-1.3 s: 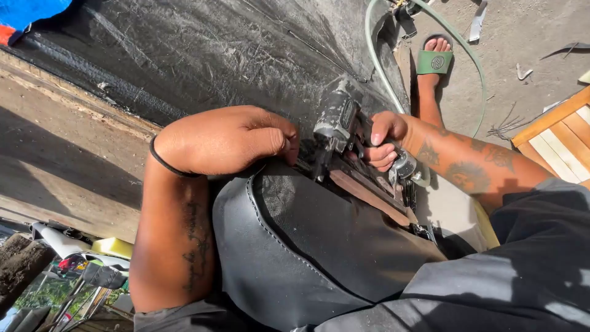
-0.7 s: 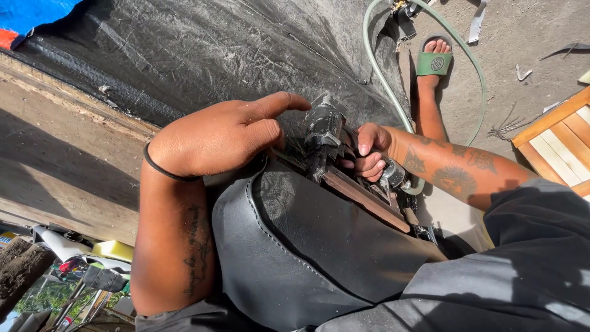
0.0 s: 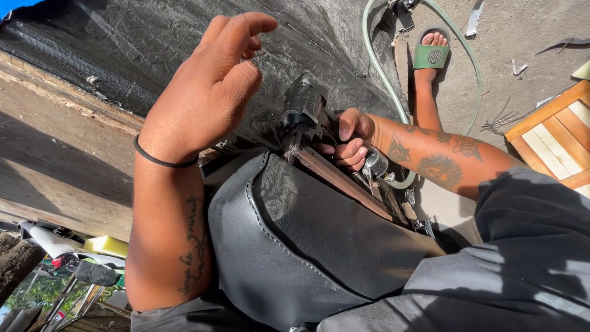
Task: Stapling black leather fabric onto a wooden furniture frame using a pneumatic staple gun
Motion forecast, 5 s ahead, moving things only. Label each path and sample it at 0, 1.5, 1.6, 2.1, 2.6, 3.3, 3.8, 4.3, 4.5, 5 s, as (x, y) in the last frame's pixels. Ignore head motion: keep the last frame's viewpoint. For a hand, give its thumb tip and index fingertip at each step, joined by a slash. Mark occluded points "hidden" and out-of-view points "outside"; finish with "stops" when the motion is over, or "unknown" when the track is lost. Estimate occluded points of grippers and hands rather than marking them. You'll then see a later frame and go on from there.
pneumatic staple gun: (324, 136) (474, 219) (461, 220) (397, 207) (383, 209) (378, 204) (436, 179) (526, 199) (546, 250) outside
wooden seat frame with black leather cover: (304, 242) (286, 238) (285, 240) (261, 240) (268, 244) stops
left hand: (250, 70)/(273, 29) (423, 245)/(377, 230) (419, 248)/(380, 241) (391, 242)/(371, 238) (375, 184)/(358, 191) (454, 158)/(450, 164) (372, 213)/(346, 207) unknown
right hand: (346, 137)/(333, 151) (511, 252)/(481, 243) (501, 253)/(471, 246) (445, 217)/(438, 220) (425, 211)/(412, 225) (422, 206)/(407, 219) (448, 198)/(427, 202) (537, 250)/(518, 230) outside/(521, 319) outside

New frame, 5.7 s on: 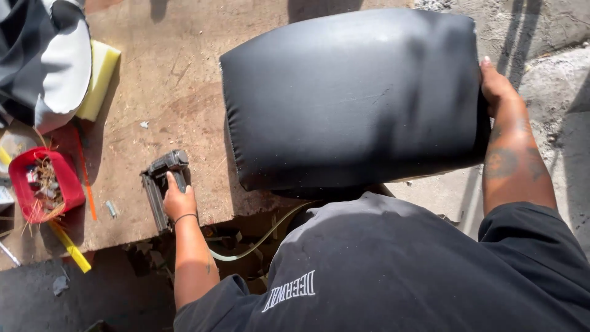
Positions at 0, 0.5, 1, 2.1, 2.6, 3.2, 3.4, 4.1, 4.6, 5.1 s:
pneumatic staple gun: (168, 184) (154, 191) stops
wooden seat frame with black leather cover: (355, 103) (340, 104) (296, 44) (347, 134) (387, 133) (377, 130) (375, 124) (358, 123) (363, 115) (395, 126)
left hand: (188, 184)/(166, 171) (215, 113)/(228, 122) (135, 100)/(166, 95) (396, 164)/(383, 159) (429, 162)/(420, 170) (425, 171)/(433, 165) (424, 168)/(439, 166) (387, 179)/(392, 160) (393, 174)/(396, 154) (460, 112)/(434, 111)
right hand: (487, 55)/(465, 72) (506, 34)/(472, 45) (466, 36)/(446, 35) (422, 200)/(423, 186) (432, 191)/(431, 182) (406, 170)/(411, 183) (416, 168)/(430, 184) (415, 165)/(425, 182) (423, 164)/(421, 177) (458, 151)/(450, 132)

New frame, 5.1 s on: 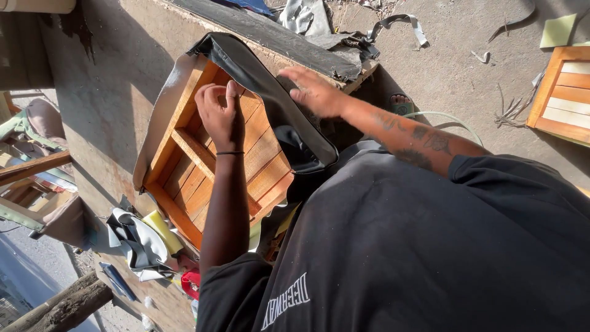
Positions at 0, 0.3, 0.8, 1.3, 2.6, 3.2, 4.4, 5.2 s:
wooden seat frame with black leather cover: (226, 143) (226, 148) (225, 147) (206, 166) (209, 211) (221, 181) (215, 208) (221, 200)
left hand: (240, 86)/(239, 96) (263, 115)/(271, 119) (262, 111)/(269, 115) (261, 109)/(272, 111) (233, 206)/(225, 193) (238, 175)/(213, 169) (258, 247)/(246, 233) (255, 239)/(258, 243)
right hand: (289, 94)/(279, 78) (332, 70)/(324, 59) (289, 92)/(281, 68) (268, 140)/(250, 107) (289, 222)/(284, 222) (291, 220)/(290, 216) (290, 224)/(287, 217) (289, 227)/(286, 223)

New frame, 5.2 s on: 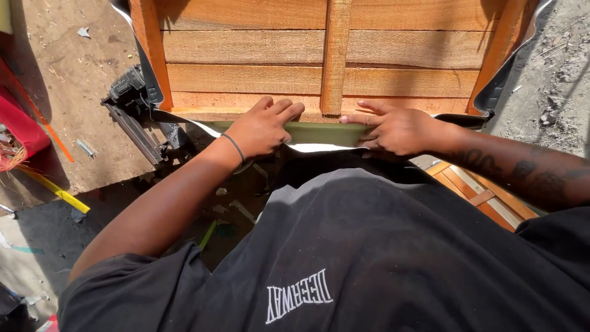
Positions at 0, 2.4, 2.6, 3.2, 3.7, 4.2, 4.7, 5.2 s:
wooden seat frame with black leather cover: (332, 51) hidden outside (323, 21) (317, 35) (310, 54) (311, 58) (322, 56)

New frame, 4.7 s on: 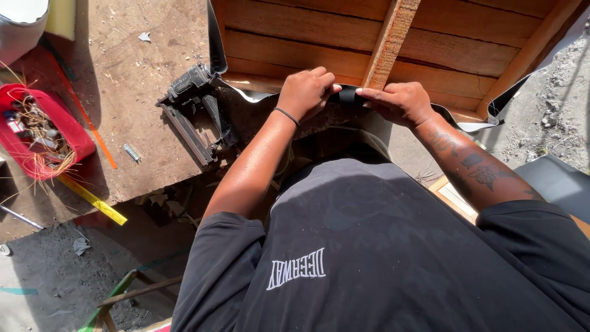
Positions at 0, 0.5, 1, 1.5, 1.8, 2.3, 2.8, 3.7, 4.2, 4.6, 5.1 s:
pneumatic staple gun: (199, 114) (202, 112) (269, 158) (335, 143) (344, 144) (355, 142) (376, 142) (194, 149) (162, 131) stops
wooden seat frame with black leather cover: (385, 41) (400, 37) (407, 39) (400, 40) (397, 45) (394, 46) (402, 45) outside outside outside outside
left hand: (337, 87)/(325, 86) (214, 96)/(177, 102) (275, 160)/(281, 173) (327, 158)/(329, 171) (339, 161)/(340, 175) (352, 163)/(348, 174) (373, 165)/(371, 172) (220, 169)/(203, 159) (188, 55)/(176, 43) (198, 23)/(203, 10) (274, 88)/(284, 86)
right hand: (368, 104)/(358, 94) (372, 101)/(362, 94) (378, 100)/(367, 91) (382, 103)/(364, 90) (386, 100)/(368, 85) (387, 87)/(386, 63) (418, 63)/(417, 53) (415, 43)/(411, 42) (442, 61)/(445, 59) (419, 93)/(409, 109) outside

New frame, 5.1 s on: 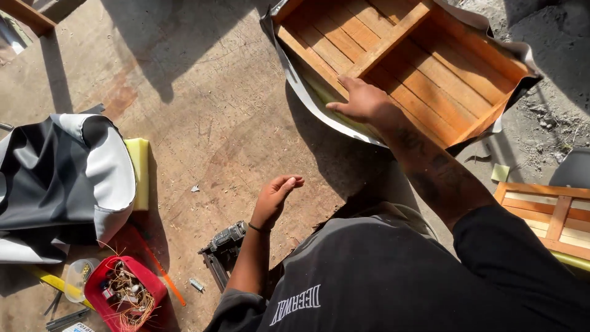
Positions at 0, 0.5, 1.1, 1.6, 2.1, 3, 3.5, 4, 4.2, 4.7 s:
wooden seat frame with black leather cover: (396, 55) (392, 61) (395, 66) (387, 88) (386, 96) (391, 92) (409, 55) (430, 33) (412, 35) (380, 73)
left hand: (294, 179)/(301, 175) (358, 153)/(356, 140) (382, 84)/(373, 59) (383, 90)/(370, 70) (336, 150)/(339, 148) (349, 114)/(343, 120) (350, 66)/(347, 73) (378, 20)/(368, 31) (373, 45)/(366, 56) (349, 129)/(347, 122)
right hand: (328, 104)/(339, 78) (407, 166)/(399, 140) (407, 135)/(408, 139) (398, 131)/(403, 135) (406, 143)/(400, 142) (404, 115)/(418, 124) (415, 65)/(429, 77) (420, 12)/(413, 19) (428, 52)/(444, 47) (448, 149)/(448, 146)

